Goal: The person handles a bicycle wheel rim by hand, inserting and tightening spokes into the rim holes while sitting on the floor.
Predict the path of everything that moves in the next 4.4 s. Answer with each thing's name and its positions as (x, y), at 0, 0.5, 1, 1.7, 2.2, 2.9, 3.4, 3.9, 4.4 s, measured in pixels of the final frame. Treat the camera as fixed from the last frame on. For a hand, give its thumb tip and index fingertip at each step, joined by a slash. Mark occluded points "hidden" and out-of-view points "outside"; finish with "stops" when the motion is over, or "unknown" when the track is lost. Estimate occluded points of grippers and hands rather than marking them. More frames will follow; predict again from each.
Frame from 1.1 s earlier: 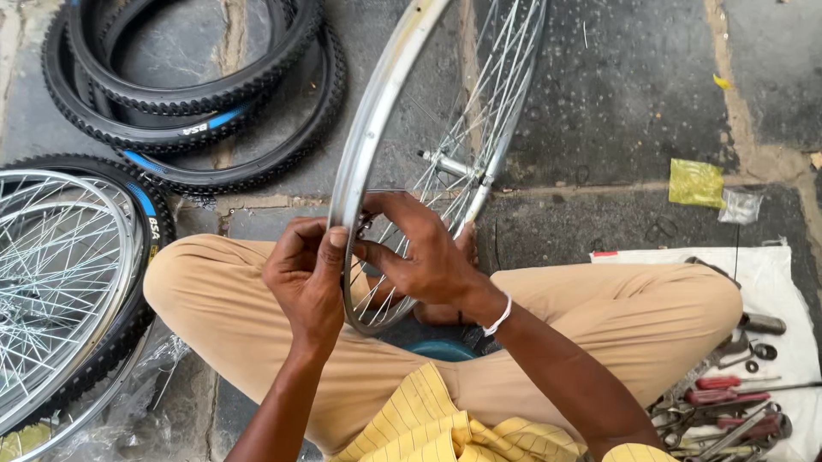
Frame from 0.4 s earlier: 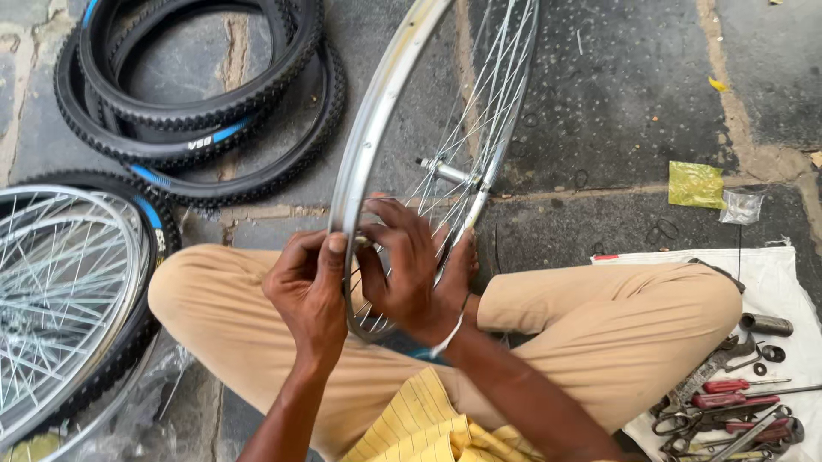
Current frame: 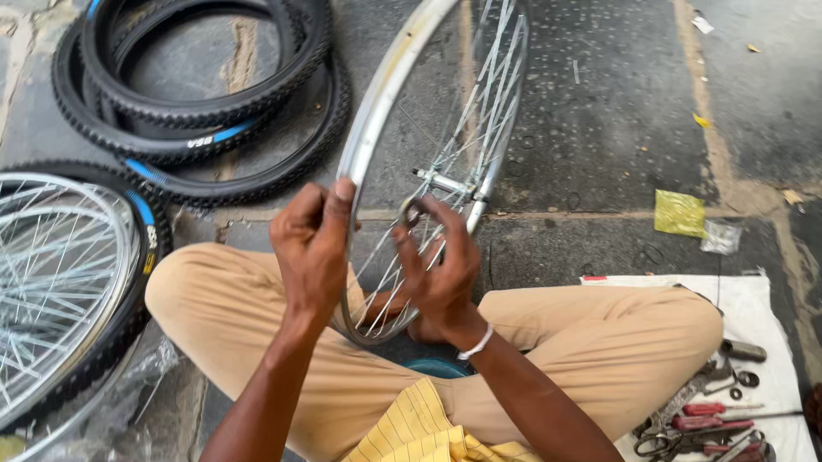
silver spoked bicycle wheel rim: (434, 157) (451, 153) (439, 151) (440, 150) (450, 148) (450, 144) (455, 147) (456, 154) (464, 149)
small round metal spoke key: (411, 212) (379, 225) (402, 193) (361, 217) (378, 222) (375, 207) (386, 214) (386, 226) (392, 221)
left hand: (341, 188)/(342, 220) (345, 220)/(354, 224) (338, 176)/(347, 210) (330, 218)/(330, 225) (349, 222)/(349, 203) (349, 206)/(352, 201) (349, 207)/(366, 214) (366, 214)/(374, 211) (371, 214)/(374, 210)
right hand: (399, 229)/(418, 203) (367, 229)/(375, 205) (387, 213)/(397, 196) (370, 238)/(366, 208) (359, 227)/(373, 196) (364, 231)/(382, 220) (376, 232)/(389, 202) (378, 236)/(384, 208) (378, 242)/(392, 219)

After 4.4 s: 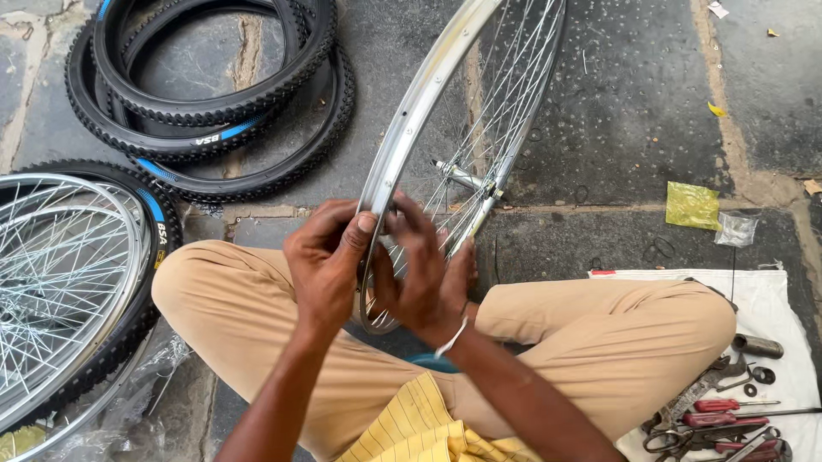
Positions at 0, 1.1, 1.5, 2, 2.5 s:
right hand: (375, 244)/(389, 221) (380, 225)/(391, 207) (376, 232)/(398, 219) (379, 225)/(399, 207) (380, 239)/(397, 217)

